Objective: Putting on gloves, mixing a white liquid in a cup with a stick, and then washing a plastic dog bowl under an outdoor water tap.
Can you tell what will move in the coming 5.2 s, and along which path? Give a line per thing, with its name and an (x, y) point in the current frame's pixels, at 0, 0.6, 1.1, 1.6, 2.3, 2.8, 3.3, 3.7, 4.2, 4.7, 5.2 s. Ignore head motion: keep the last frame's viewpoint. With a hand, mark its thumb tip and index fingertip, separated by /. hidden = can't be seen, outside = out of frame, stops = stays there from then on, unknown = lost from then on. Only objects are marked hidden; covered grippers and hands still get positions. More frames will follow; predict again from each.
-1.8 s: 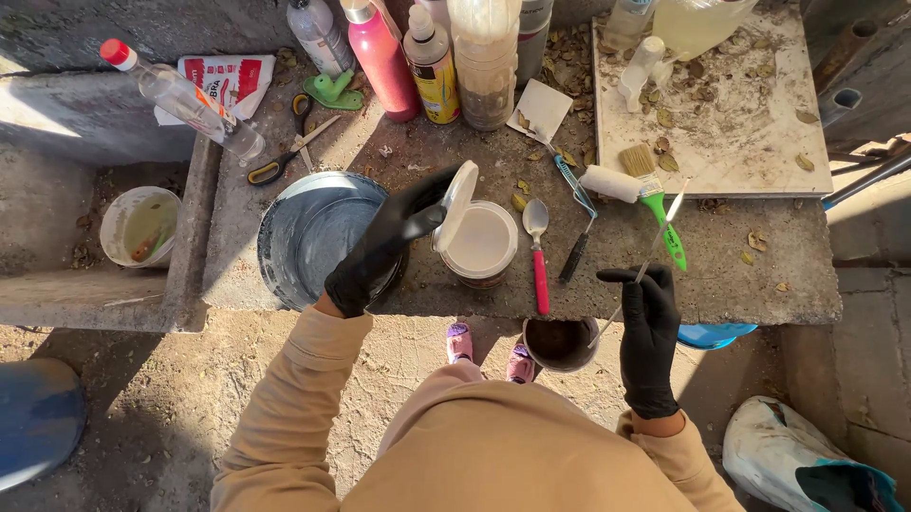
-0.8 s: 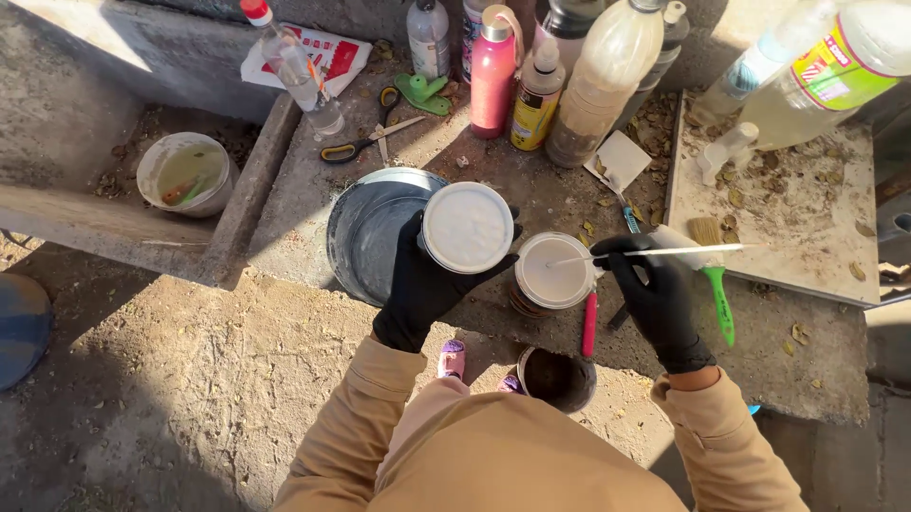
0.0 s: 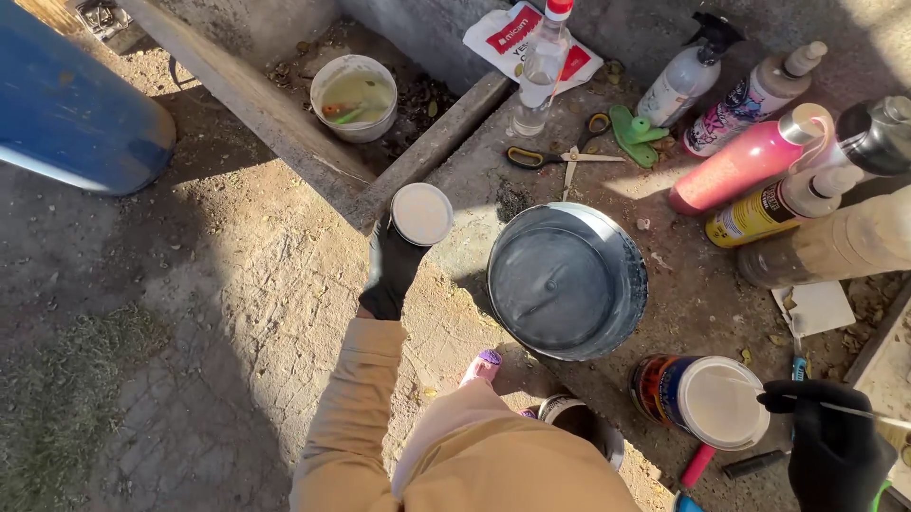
round white paint can lid: (421, 215) (480, 173) stops
long thin stirring stick: (840, 408) (836, 416) (833, 423) (846, 457) (839, 457) (821, 462) (827, 441) (827, 456) (839, 459) (827, 461) (845, 446)
left hand: (415, 229)/(422, 210) (425, 148)/(457, 151) (416, 152)/(437, 140) (587, 328)/(613, 277) (690, 440)/(694, 352) (700, 439)/(708, 356) (703, 440)/(711, 360) (709, 441)/(717, 362) (709, 443)/(721, 368) (704, 442)/(717, 365) (699, 439)/(711, 361)

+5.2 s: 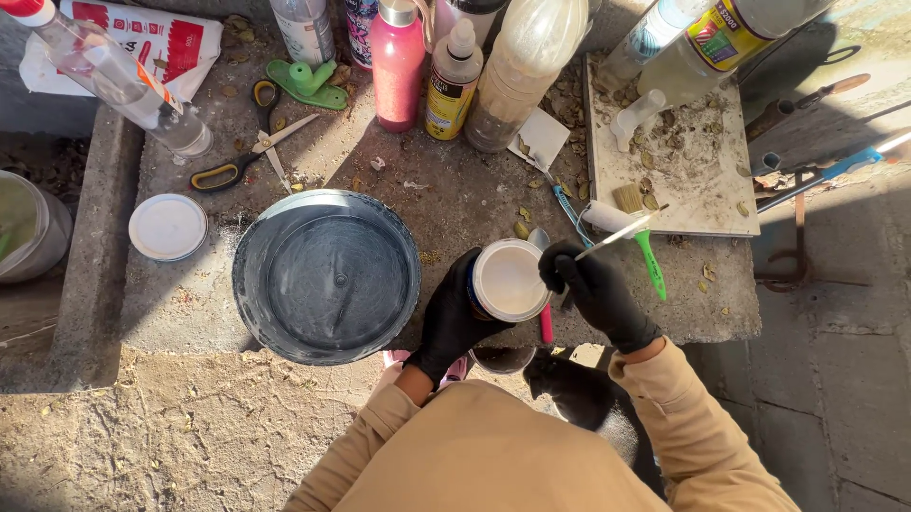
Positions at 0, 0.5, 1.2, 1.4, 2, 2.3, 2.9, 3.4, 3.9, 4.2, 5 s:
long thin stirring stick: (595, 247) (584, 272) (604, 249) (588, 235) (602, 242) (593, 247) (595, 242) (596, 270) (599, 260) (599, 247) (584, 250)
right hand: (558, 262)/(545, 269) (538, 271)/(525, 274) (562, 266)/(545, 269) (565, 246)/(554, 229) (674, 232)/(616, 247) (646, 247)/(600, 260) (573, 238)/(578, 242) (646, 248)/(595, 283) (589, 268)/(584, 261) (652, 239)/(597, 257) (624, 230)/(592, 273)

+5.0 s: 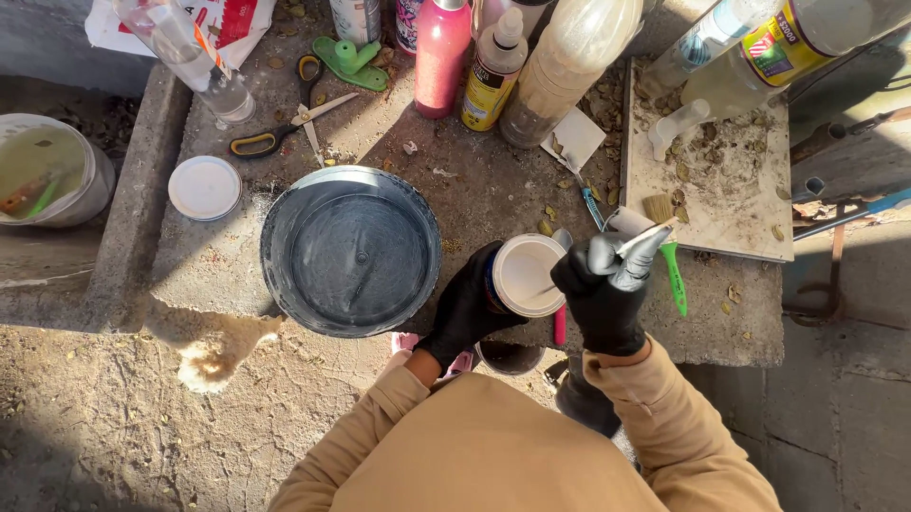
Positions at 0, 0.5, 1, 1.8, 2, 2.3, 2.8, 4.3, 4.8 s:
long thin stirring stick: (604, 257) (617, 268) (617, 273) (636, 244) (638, 245) (622, 263) (623, 249) (626, 240) (611, 257)
right hand: (648, 241)/(609, 281) (683, 271)/(616, 284) (692, 266)/(629, 273) (691, 232)/(641, 264) (690, 240)/(638, 270) (672, 257)/(619, 280) (672, 236)/(629, 275) (686, 220)/(637, 256) (676, 228)/(630, 268)

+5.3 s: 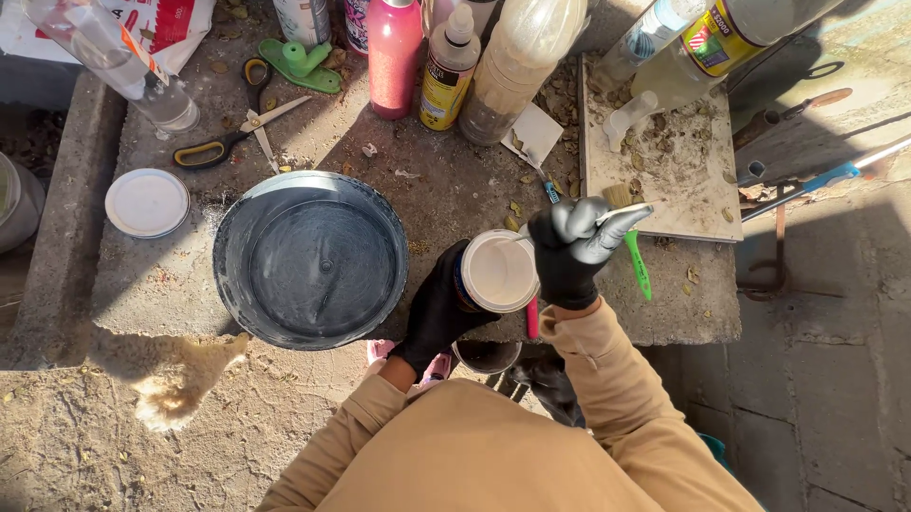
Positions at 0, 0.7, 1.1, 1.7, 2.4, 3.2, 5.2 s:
long thin stirring stick: (581, 225) (568, 259) (568, 260) (577, 225) (564, 218) hidden hidden
right hand: (632, 219)/(578, 248) (641, 219)/(586, 260) (612, 229)/(583, 274) (641, 195)/(601, 220) (630, 427)/(617, 390) outside outside

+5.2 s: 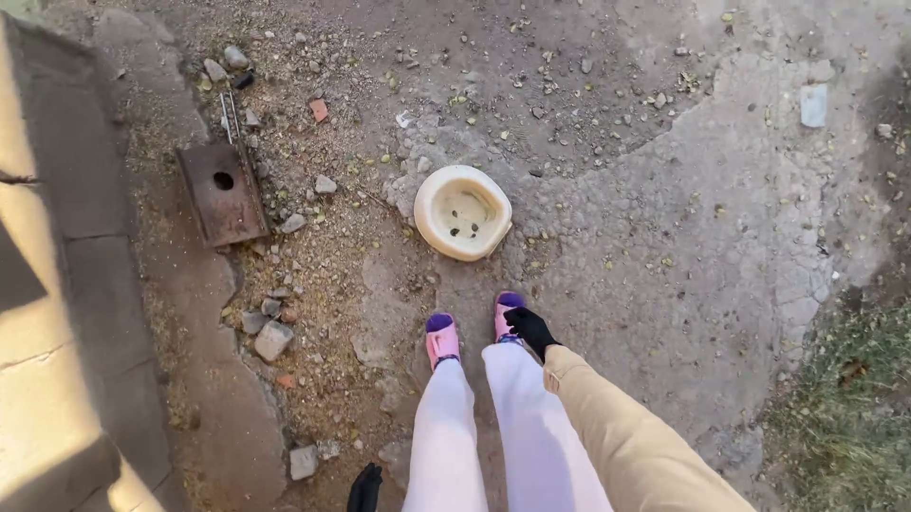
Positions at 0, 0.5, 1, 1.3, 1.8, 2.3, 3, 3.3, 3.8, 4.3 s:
beige plastic dog bowl: (463, 212) (464, 212) (710, 255) (881, 484) outside outside outside outside outside outside
right hand: (503, 317)/(506, 312) (486, 231)/(499, 235) (667, 276)/(710, 271) outside outside outside outside outside outside outside

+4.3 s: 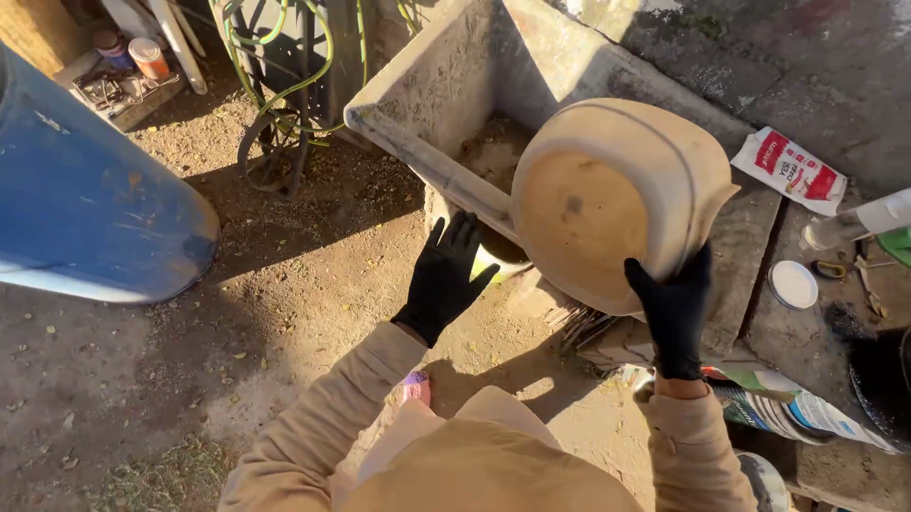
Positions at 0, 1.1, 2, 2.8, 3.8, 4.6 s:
beige plastic dog bowl: (619, 206) (622, 104) (599, 78) stops
left hand: (500, 266)/(482, 217) outside (595, 112)/(596, 119) (594, 114)/(614, 103) (589, 118)/(604, 116) (572, 131)/(575, 128)
right hand: (626, 266)/(683, 234) (662, 116)/(655, 125) (641, 90)/(643, 93) (640, 89)/(634, 97) (634, 87)/(628, 96) (629, 86)/(631, 92)

